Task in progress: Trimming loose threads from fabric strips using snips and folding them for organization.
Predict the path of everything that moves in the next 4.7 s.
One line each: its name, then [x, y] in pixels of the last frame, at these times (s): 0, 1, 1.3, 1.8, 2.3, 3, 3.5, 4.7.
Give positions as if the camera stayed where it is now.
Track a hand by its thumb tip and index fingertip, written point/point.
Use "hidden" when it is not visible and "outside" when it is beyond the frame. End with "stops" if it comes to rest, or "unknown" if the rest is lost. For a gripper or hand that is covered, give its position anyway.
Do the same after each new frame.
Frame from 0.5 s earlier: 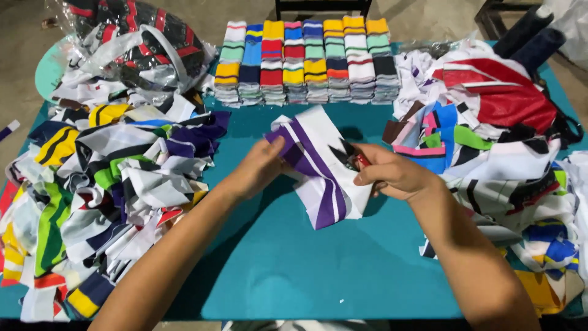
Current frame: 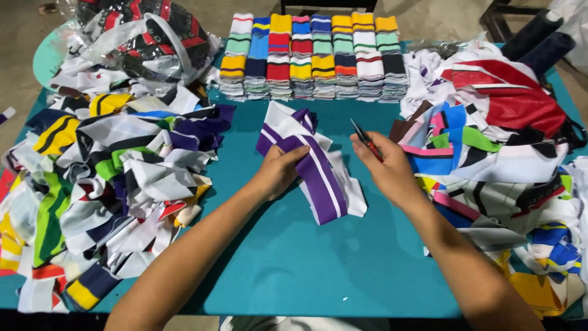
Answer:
red-handled thread snips: [367, 142] [340, 165] [341, 162] [336, 165] [338, 167] [337, 176] [337, 167] [337, 164]
left hand: [312, 147]/[315, 150] [319, 147]/[318, 141] [311, 143]/[314, 149] [317, 154]/[316, 150] [315, 154]/[314, 144] [320, 161]/[313, 140] [330, 167]/[320, 143] [334, 170]/[323, 146]
right hand: [352, 144]/[350, 147] [345, 159]/[342, 187] [346, 157]/[344, 188] [342, 162]/[343, 193] [347, 159]/[345, 190] [343, 168]/[343, 202] [343, 163]/[345, 195] [344, 162]/[344, 193]

